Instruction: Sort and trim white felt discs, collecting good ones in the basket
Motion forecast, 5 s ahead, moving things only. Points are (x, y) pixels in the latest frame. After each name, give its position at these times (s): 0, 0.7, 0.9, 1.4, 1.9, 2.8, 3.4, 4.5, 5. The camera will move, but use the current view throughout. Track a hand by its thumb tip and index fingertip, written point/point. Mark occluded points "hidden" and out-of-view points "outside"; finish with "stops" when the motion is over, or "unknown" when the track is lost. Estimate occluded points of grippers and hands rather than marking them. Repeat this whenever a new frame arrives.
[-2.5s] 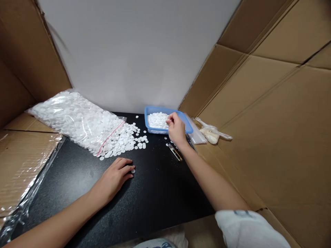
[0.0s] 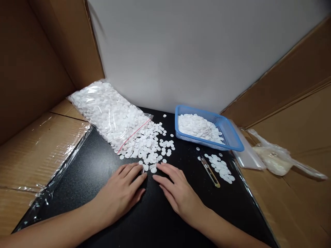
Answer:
white felt disc: hidden hidden hidden hidden (166, 160) (161, 167) (172, 162) (200, 164) hidden
left hand: (141, 185)/(147, 176) (149, 189)/(159, 178) (149, 183)/(155, 178) (151, 182)/(159, 163) (151, 186)/(158, 164) (153, 197)/(159, 166) (154, 195)/(161, 165) (150, 188)/(160, 182) (149, 193)/(145, 190)
right hand: (165, 183)/(152, 177) (169, 165)/(159, 158) (165, 168)/(160, 168) (159, 154)/(156, 154) (167, 157)/(166, 160) (165, 164)/(167, 169) (175, 163)/(175, 168) (199, 165)/(199, 169) (171, 179)/(171, 183)

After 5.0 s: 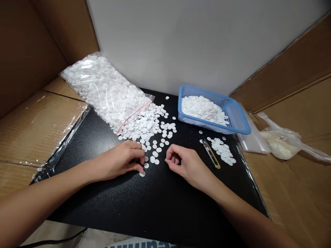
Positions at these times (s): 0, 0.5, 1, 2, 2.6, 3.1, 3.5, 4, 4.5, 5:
white felt disc: (167, 161) (164, 163) (161, 168) stops
white felt disc: (142, 174) (140, 172) (135, 168) stops
left hand: (145, 171)/(142, 168) (144, 159)/(143, 164) (144, 163)/(145, 166) (140, 160)/(142, 160) (139, 163)/(138, 168) (143, 158)/(144, 161) (142, 159)/(142, 163) (137, 162)/(139, 162) (145, 171)/(142, 168) (147, 166)/(147, 167)
right hand: (168, 159)/(168, 162) (162, 160)/(162, 166) (163, 158)/(162, 162) (162, 156)/(159, 158) (155, 160)/(151, 160) (155, 160)/(157, 165) (157, 160)/(156, 165) (157, 160)/(159, 164) (166, 161)/(164, 167) (164, 160)/(164, 166)

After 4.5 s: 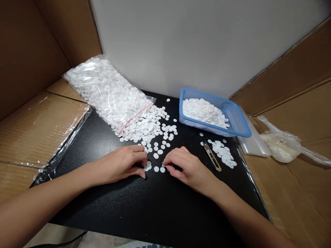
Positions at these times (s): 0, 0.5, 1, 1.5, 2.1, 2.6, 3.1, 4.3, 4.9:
white felt disc: (162, 169) (162, 169) (162, 169) (162, 169) (162, 169) (162, 169) (162, 169) (170, 171) (169, 171)
left hand: (147, 173)/(144, 170) (149, 167)/(149, 169) (153, 170)/(153, 174) (158, 164)/(159, 162) (155, 166)/(161, 163) (137, 164)/(142, 161) (149, 171)/(148, 168) (150, 160)/(152, 161) (143, 153)/(148, 156)
right hand: (168, 163)/(166, 169) (166, 162)/(167, 168) (167, 161)/(168, 168) (156, 166)/(159, 167) (160, 164)/(163, 171) (163, 167)/(165, 172) (160, 164)/(158, 168) (165, 161)/(162, 165) (164, 158)/(159, 161)

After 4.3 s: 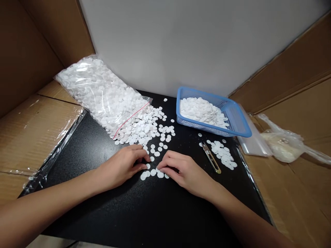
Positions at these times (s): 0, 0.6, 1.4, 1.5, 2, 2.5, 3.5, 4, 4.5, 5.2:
left hand: (146, 164)/(148, 166) (139, 157)/(144, 160) (147, 154)/(154, 154) (148, 155)/(153, 157) (146, 167)/(148, 171) (160, 176)/(152, 175) (129, 141)/(131, 141) (147, 175)/(143, 176) (140, 163)/(140, 171) (151, 176)/(152, 175)
right hand: (162, 166)/(158, 170) (161, 162)/(155, 165) (167, 156)/(171, 158) (170, 152)/(170, 153) (158, 169)/(153, 169) (157, 171)/(158, 176) (174, 155)/(164, 159) (157, 158)/(151, 156) (160, 165)/(159, 170) (159, 156)/(159, 157)

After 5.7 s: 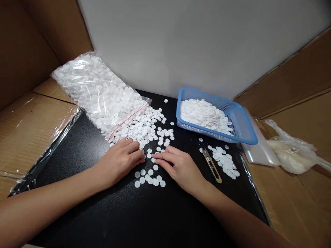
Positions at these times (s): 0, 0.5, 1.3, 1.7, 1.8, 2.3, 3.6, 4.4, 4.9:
left hand: (145, 156)/(142, 159) (143, 163)/(143, 160) (136, 156)/(139, 160) (139, 164)/(140, 164) (141, 166)/(142, 166) (141, 169)/(140, 174) (140, 162)/(142, 166) (132, 165)/(129, 166) (131, 156)/(132, 161)
right hand: (157, 158)/(152, 158) (151, 165)/(154, 170) (152, 162)/(152, 166) (152, 164)/(151, 168) (153, 155)/(150, 155) (154, 164)/(154, 166) (155, 160)/(147, 162) (135, 165)/(137, 166) (143, 155)/(145, 158)

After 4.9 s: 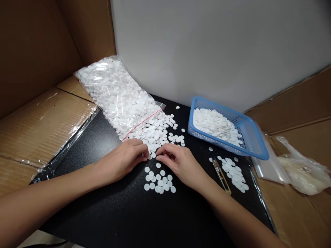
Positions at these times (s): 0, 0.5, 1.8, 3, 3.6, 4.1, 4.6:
white felt disc: (147, 187) (147, 187) (147, 187) (147, 187) (147, 187) (147, 187) (158, 193)
left hand: (145, 156)/(146, 161) (145, 158)/(145, 156) (141, 150)/(143, 154) (138, 150)/(139, 153) (144, 152)/(147, 153) (143, 144)/(152, 149) (164, 184)/(175, 179)
right hand: (156, 156)/(158, 159) (158, 164)/(157, 167) (155, 156)/(155, 159) (150, 153)/(146, 154) (162, 157)/(157, 158) (182, 150)/(176, 152) (177, 155)/(176, 155)

